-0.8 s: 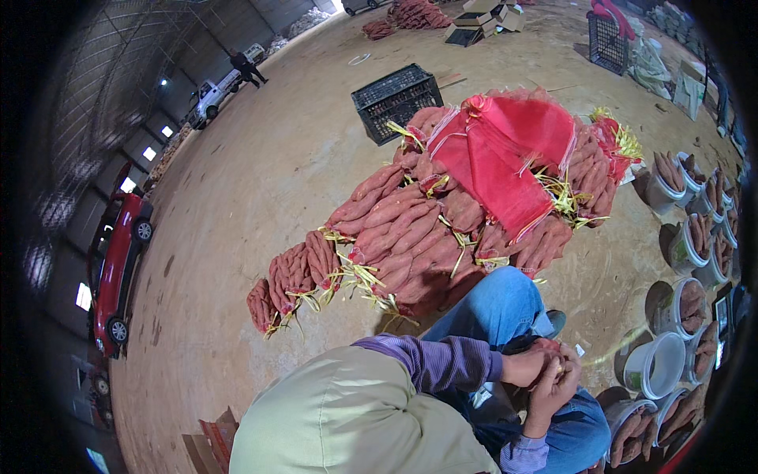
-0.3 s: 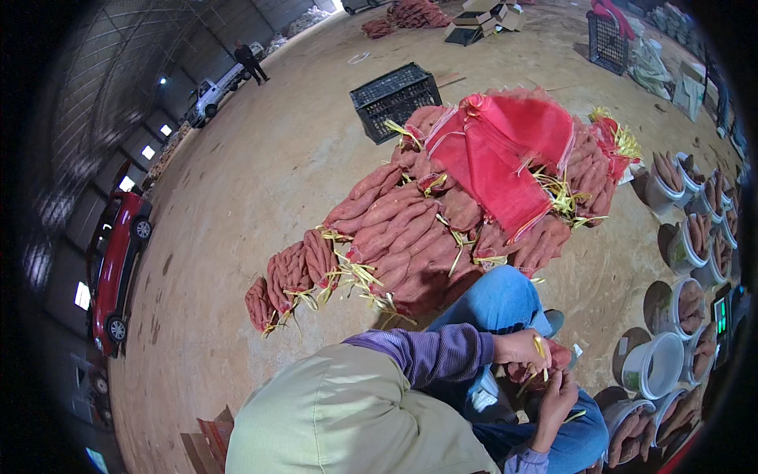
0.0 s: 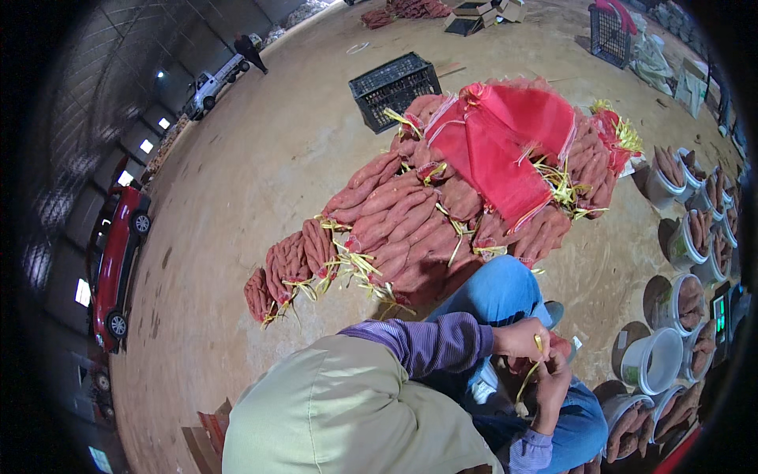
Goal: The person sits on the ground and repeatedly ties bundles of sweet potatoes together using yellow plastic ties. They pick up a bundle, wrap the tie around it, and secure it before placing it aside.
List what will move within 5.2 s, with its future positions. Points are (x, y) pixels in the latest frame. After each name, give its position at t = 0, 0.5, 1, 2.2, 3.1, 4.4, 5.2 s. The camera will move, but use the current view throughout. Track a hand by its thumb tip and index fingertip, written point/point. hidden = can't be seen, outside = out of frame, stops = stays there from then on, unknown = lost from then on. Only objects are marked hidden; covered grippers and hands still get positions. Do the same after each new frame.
red mesh bag of sweet potatoes with yellow tie: (540, 357) (543, 363) (548, 352) (535, 358) (595, 345) (478, 252) (455, 266)
left hand: (540, 359)/(545, 357) (545, 360)/(551, 353) (544, 358)/(539, 355) (541, 349)/(534, 360) (568, 337)/(587, 333) (476, 249)/(482, 219) (444, 273)/(455, 244)
right hand: (538, 359)/(541, 353) (544, 364)/(541, 354) (561, 361)/(566, 355) (555, 361)/(544, 351) (645, 340)/(619, 322) (506, 253)/(495, 247) (465, 272)/(454, 285)

